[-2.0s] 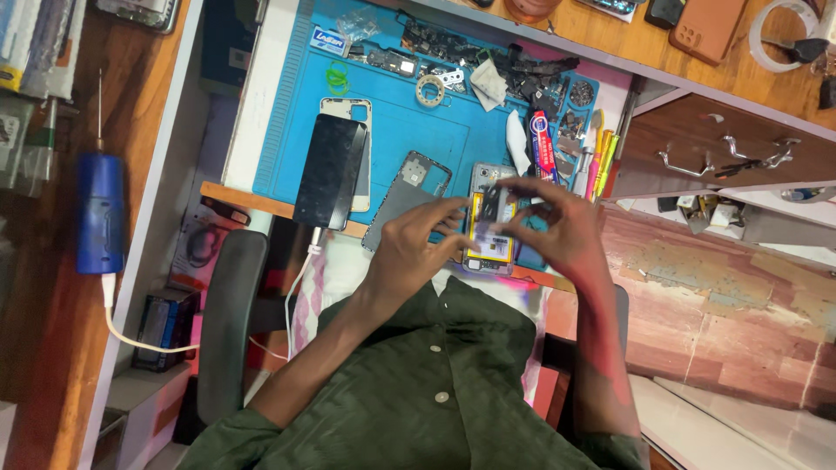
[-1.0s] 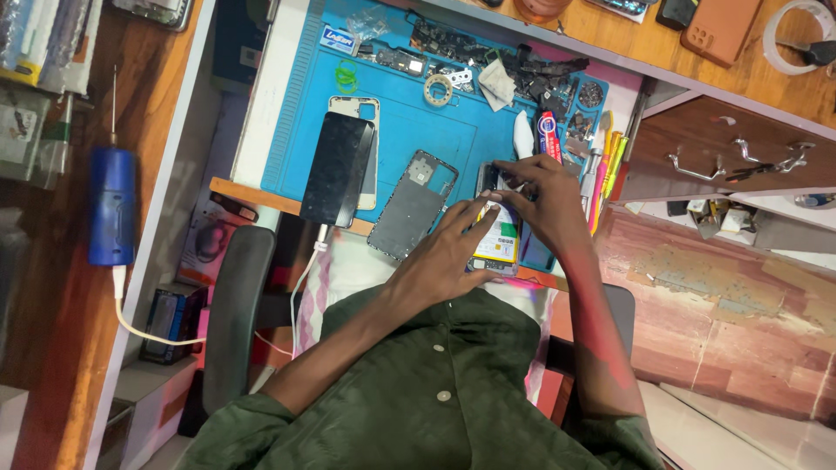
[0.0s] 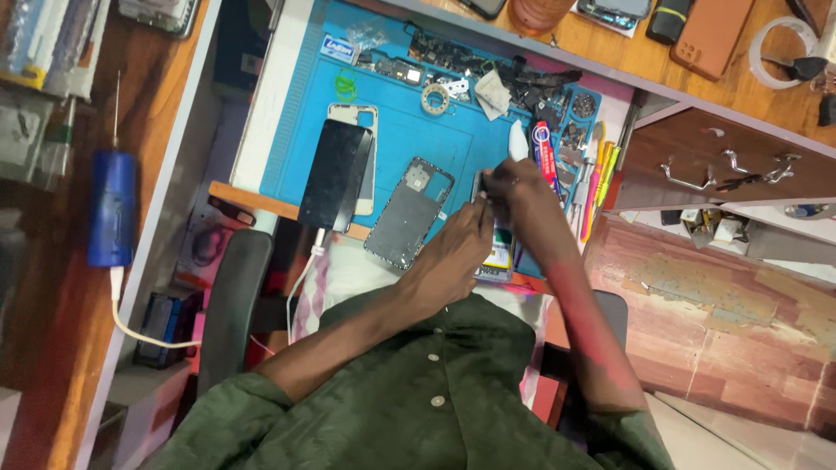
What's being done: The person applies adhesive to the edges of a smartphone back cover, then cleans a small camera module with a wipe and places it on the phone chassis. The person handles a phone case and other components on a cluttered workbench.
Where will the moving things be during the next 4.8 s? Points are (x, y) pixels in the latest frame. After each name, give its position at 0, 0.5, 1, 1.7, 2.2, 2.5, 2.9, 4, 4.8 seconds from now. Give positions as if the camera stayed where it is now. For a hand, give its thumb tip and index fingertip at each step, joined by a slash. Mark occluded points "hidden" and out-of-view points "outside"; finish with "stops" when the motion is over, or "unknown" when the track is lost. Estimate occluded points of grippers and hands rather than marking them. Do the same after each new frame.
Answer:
opened smartphone with yellow-edged battery: (495, 231) (495, 231) (496, 229) (486, 235) (479, 235) (475, 238) (475, 241) (496, 215) (493, 220)
orange phone back cover with grey inside: (409, 213) (409, 213) (409, 213) (409, 213) (409, 213) (409, 213) (409, 213) (420, 200) (507, 191)
left hand: (464, 272)/(481, 207) (471, 274)/(483, 205) (491, 291)/(481, 192) (482, 207)/(483, 186) (474, 204)/(477, 188) (470, 205)/(474, 191) (471, 201)/(478, 198) (436, 235)/(416, 150) (502, 231)/(448, 119)
right hand: (493, 193)/(483, 179) (490, 168)/(493, 161) (505, 178)/(496, 171) (500, 187)/(492, 175) (499, 187)/(488, 164) (488, 202)/(485, 166) (479, 217)/(482, 170) (465, 225)/(544, 173) (497, 271)/(536, 172)

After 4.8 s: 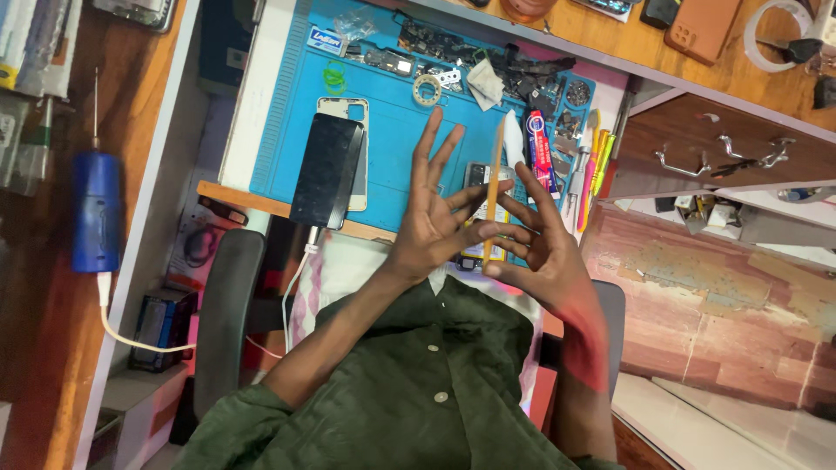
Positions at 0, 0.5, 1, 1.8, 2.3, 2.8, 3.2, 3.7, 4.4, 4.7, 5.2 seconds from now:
opened smartphone with yellow-edged battery: (483, 218) (483, 218) (488, 216) (473, 218) (463, 214) (463, 210) (465, 205) hidden hidden hidden hidden
orange phone back cover with grey inside: (494, 193) (585, 200) (571, 208) (535, 194) (472, 212) (467, 207) (470, 202) (473, 218) (461, 225) stops
small black camera module: (477, 176) (477, 176) (484, 174) (448, 187) (437, 180) (435, 174) (439, 163) (453, 180) (452, 195) (455, 197) (459, 193)
left hand: (492, 231)/(435, 119) (467, 192)/(454, 158) (481, 217)/(473, 170) (415, 185)/(457, 142) (407, 178)/(439, 129) (407, 163)/(450, 126) (415, 152)/(455, 118) (429, 168)/(474, 147) (434, 174)/(465, 181) (446, 181)/(465, 181) (449, 176)/(466, 178)
right hand: (488, 270)/(525, 170) (547, 219)/(572, 189) (515, 231)/(565, 199) (485, 259)/(576, 183) (463, 273)/(527, 199) (453, 262)/(510, 195) (447, 256)/(509, 186) (517, 152)/(495, 131) (472, 172)/(485, 167) (472, 174)/(486, 166) (479, 170)/(490, 162)

